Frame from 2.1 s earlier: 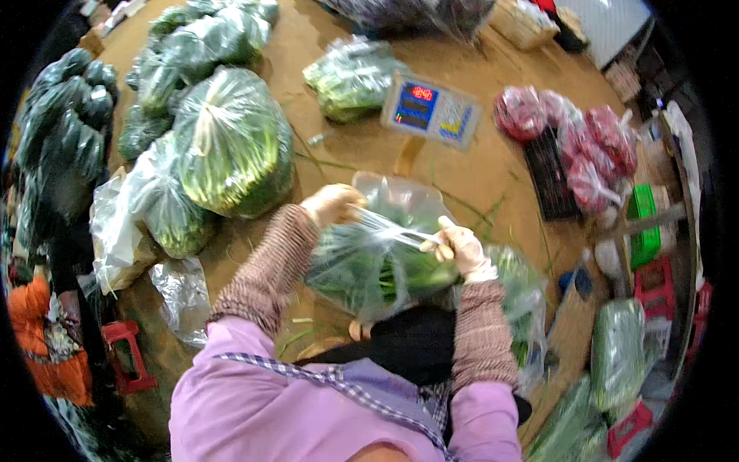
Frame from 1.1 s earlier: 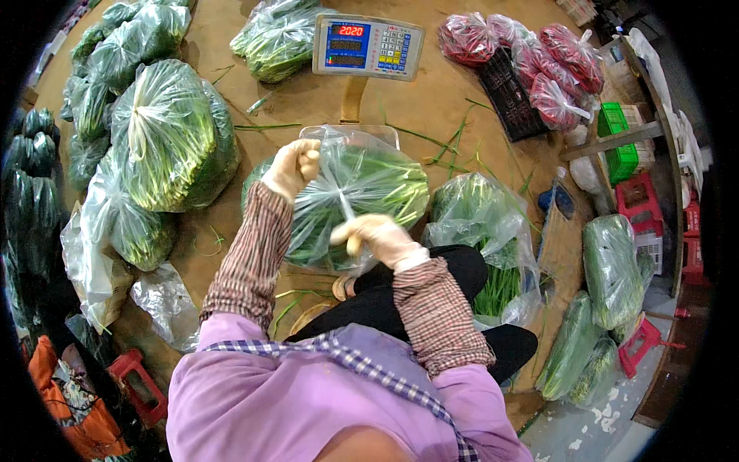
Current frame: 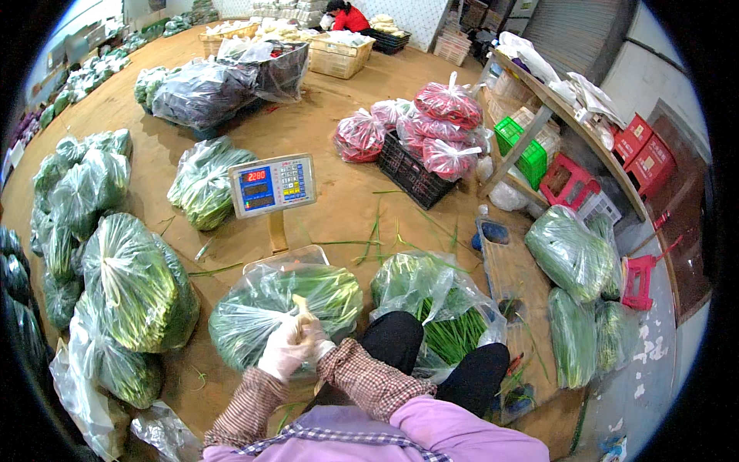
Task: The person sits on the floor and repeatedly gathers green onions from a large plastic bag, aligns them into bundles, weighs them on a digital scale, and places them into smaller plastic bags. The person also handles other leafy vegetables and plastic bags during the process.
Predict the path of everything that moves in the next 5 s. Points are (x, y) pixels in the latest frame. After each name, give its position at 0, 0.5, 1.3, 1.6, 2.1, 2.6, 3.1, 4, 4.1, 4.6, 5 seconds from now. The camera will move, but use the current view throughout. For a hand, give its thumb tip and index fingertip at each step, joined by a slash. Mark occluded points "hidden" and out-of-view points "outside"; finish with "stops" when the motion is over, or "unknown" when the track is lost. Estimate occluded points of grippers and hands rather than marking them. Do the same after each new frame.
knotted clear bag of green onions: (284, 312) (266, 338) (62, 268) (37, 233) hidden hidden hidden hidden hidden hidden hidden
thin clear plastic bag: hidden hidden hidden hidden hidden (430, 454) (431, 449) (540, 427) (536, 424) (572, 354) (546, 301)
left hand: (307, 329)/(307, 317) (196, 354)/(209, 343) (100, 364)/(104, 327) (106, 257)/(111, 250) (409, 304)/(412, 299) (470, 328)/(472, 322) (487, 354)/(494, 342) (529, 432)/(540, 415) (534, 411)/(537, 405) (601, 274)/(600, 258) (487, 157)/(495, 139)
right hand: (286, 315)/(280, 315) (241, 361)/(243, 372) unknown

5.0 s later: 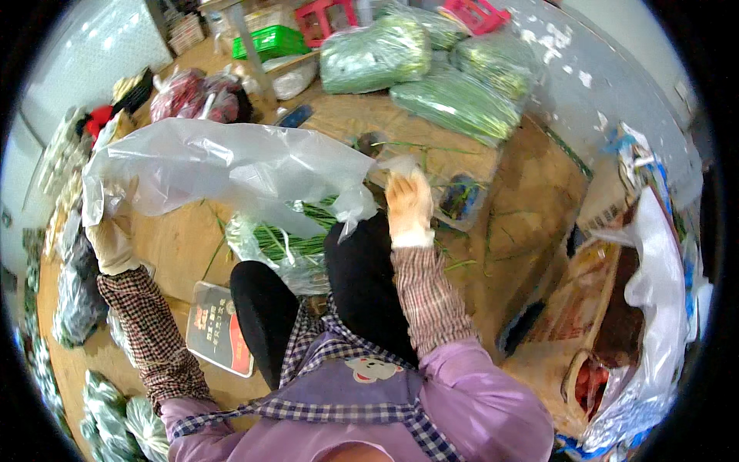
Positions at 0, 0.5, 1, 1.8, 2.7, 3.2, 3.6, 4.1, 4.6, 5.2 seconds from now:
thin clear plastic bag: (231, 167) (149, 214) (157, 235) (285, 241) (247, 200) (224, 203) (144, 248) (206, 346) (211, 336) (209, 304)
large open plastic bag of green onions: (289, 243) (289, 243) (289, 243) (289, 243) (289, 243) (289, 243) (289, 243) (289, 243) (289, 243) (315, 233)
left hand: (87, 197)/(93, 171) (50, 256)/(47, 235) (82, 285)/(78, 267) (232, 236)/(230, 239) (151, 267)/(149, 251) (155, 241)/(148, 229) (138, 345)/(138, 343) (155, 395)/(146, 392) (175, 369)/(152, 365) (184, 352)/(176, 335)
right hand: (414, 177)/(393, 175) (275, 190)/(258, 193) (230, 194)/(225, 203) (235, 217)/(238, 219) (367, 129)/(381, 124) (233, 144)/(227, 127) (157, 197)/(152, 189) (174, 248)/(170, 242) (217, 282)/(213, 268) (382, 227)/(392, 218)

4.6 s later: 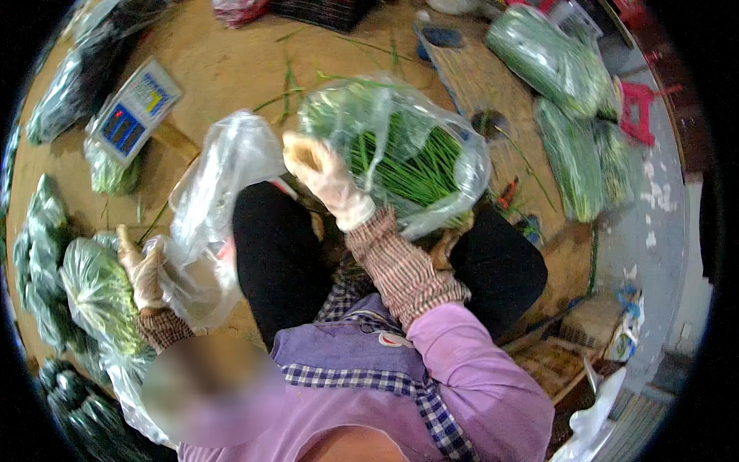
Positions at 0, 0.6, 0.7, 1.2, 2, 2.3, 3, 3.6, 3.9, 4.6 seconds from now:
thin clear plastic bag: (219, 208) (260, 165) stops
large open plastic bag of green onions: (395, 152) (403, 166) (405, 164) (400, 165) (396, 175) (394, 172) (403, 161) stops
bunch of green onions: hidden (431, 182) (431, 178) (427, 180) (406, 195) (404, 190) (421, 176) (406, 183) (404, 182) (428, 198)
left hand: (156, 243)/(125, 223) (177, 221)/(176, 193) (176, 220)/(169, 195) (261, 221)/(253, 178) (402, 271)/(403, 268) (405, 272)/(405, 270) (461, 208)/(468, 207) (388, 228)/(401, 222) (395, 238)/(407, 231) (432, 253)/(405, 206)
right hand: (287, 166)/(289, 141) (461, 212)/(470, 209) (453, 206)/(466, 199) (436, 227)/(451, 214) (431, 239)/(450, 206) (441, 221)/(448, 206) (445, 220)/(462, 208) (405, 230)/(405, 235) (395, 211)/(401, 205) (447, 212)/(422, 205)

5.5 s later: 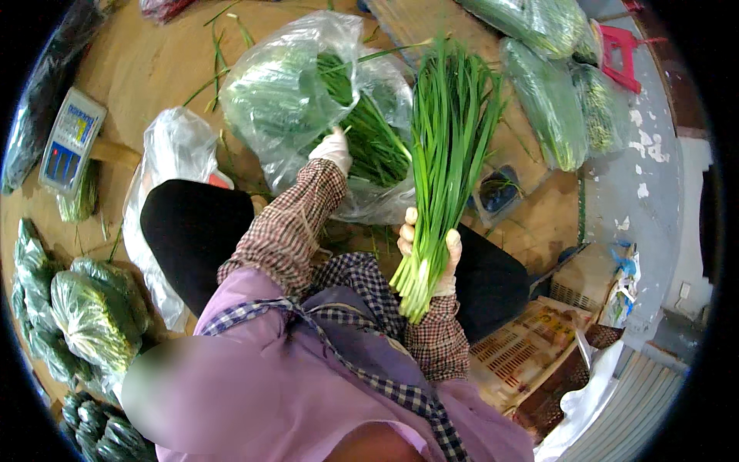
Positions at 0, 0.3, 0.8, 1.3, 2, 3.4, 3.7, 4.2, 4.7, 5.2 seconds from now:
thin clear plastic bag: (171, 171) (171, 171) (171, 171) (171, 171) (171, 171) (171, 171) (164, 205) (173, 237) (168, 199) (180, 182)
bunch of green onions: (445, 173) (440, 169) (413, 176) (401, 167) (406, 134) (414, 153) (327, 110) (287, 107) (183, 178) (175, 172)
left hand: (345, 151)/(334, 133) (334, 117)/(340, 110) (317, 135)/(305, 118) (399, 23)/(445, 8) (397, 259)/(368, 169) (201, 299)/(171, 281) (164, 294)/(138, 291) (168, 230)/(153, 212) (147, 248)/(143, 247) (206, 226)/(201, 221)
right hand: (460, 232)/(419, 204) (453, 230)/(417, 199) (432, 216)/(398, 199) (414, 205)/(388, 189) (419, 204)/(405, 180) (112, 191)/(130, 100) (134, 170)/(136, 164) (161, 134)/(159, 143) (123, 62)/(130, 58) (149, 81)/(160, 72)

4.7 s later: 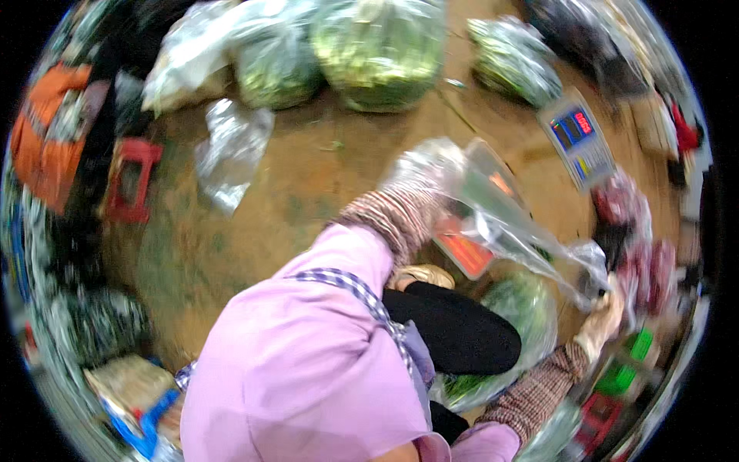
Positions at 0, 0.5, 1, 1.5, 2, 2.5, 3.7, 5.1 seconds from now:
thin clear plastic bag: (491, 214) (492, 220) (504, 227) (546, 265) stops
large open plastic bag of green onions: (502, 335) (502, 335) (502, 335) (502, 335) (496, 365) (489, 334) (503, 337) (503, 337)
bunch of green onions: hidden hidden hidden hidden hidden hidden (506, 343) (488, 300)
left hand: (461, 176)/(458, 165) (469, 264)/(473, 259) (492, 218)/(494, 198) (519, 278)/(522, 271) (529, 360)/(533, 354) (445, 372)/(447, 369) (516, 332)/(515, 325) (531, 282)/(540, 285)
right hand: (614, 287)/(612, 277) (591, 279)/(588, 274) (599, 294)/(595, 287) (594, 340)/(595, 321) (508, 376)/(506, 364) (463, 376)/(466, 371) (485, 367)/(470, 372) outside

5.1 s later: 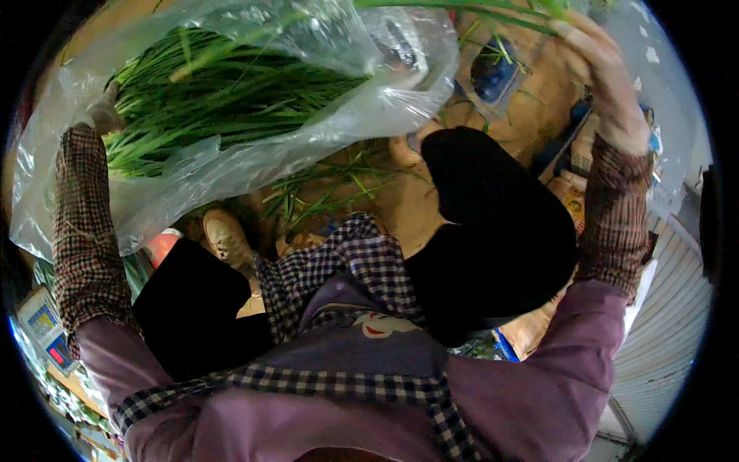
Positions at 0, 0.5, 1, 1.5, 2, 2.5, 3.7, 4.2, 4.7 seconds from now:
thin clear plastic bag: (107, 321) (107, 321) (107, 321) (107, 321) (107, 321) (107, 321) (165, 366) (155, 401) (144, 296)
bunch of green onions: (196, 104) (159, 81) (143, 107) (220, 146) (272, 219) (264, 175) outside (98, 239) (124, 315)
left hand: (125, 103)/(121, 78) (105, 146)/(96, 118) (104, 149)/(104, 119) (205, 215)/(180, 181) (356, 376)/(262, 301) (285, 242)/(291, 238) (270, 431)/outside (130, 308)/(128, 292) (153, 351)/(154, 349)
right hand: (580, 41)/(562, 9) (401, 211)/(403, 202) (530, 195)/(517, 185) (220, 176)/(178, 207) (343, 355)/(265, 324) (292, 217)/(289, 197) (105, 359)/(105, 348) (87, 420)/(82, 402) unknown

